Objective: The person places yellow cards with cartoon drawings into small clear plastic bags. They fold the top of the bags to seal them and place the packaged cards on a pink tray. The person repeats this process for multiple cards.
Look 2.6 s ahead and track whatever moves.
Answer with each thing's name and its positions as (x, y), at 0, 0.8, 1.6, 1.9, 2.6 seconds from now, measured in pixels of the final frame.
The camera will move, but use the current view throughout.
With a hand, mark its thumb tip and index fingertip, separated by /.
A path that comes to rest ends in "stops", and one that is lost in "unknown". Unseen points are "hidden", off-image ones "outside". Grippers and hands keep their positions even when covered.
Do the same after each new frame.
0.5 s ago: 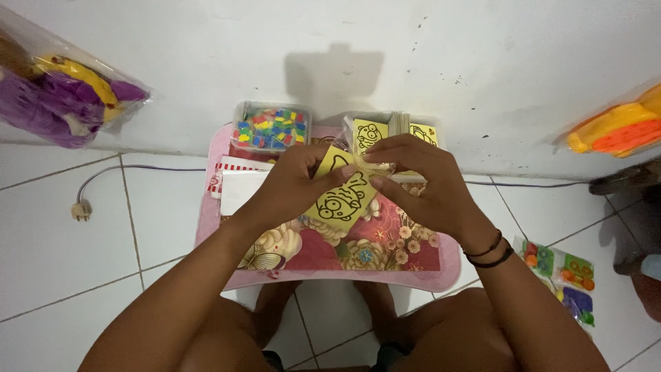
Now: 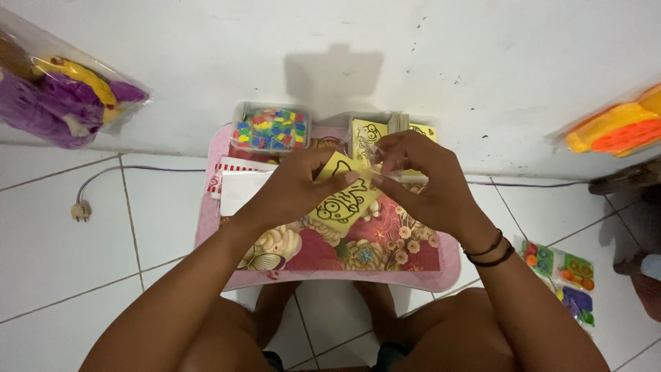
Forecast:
small clear plastic bag: (385, 170) (415, 157) (387, 167) (386, 163) (391, 151)
right hand: (376, 179)/(385, 172) (402, 156)/(401, 130) (374, 187)/(373, 139) (372, 187)/(373, 137) (382, 178)/(382, 127)

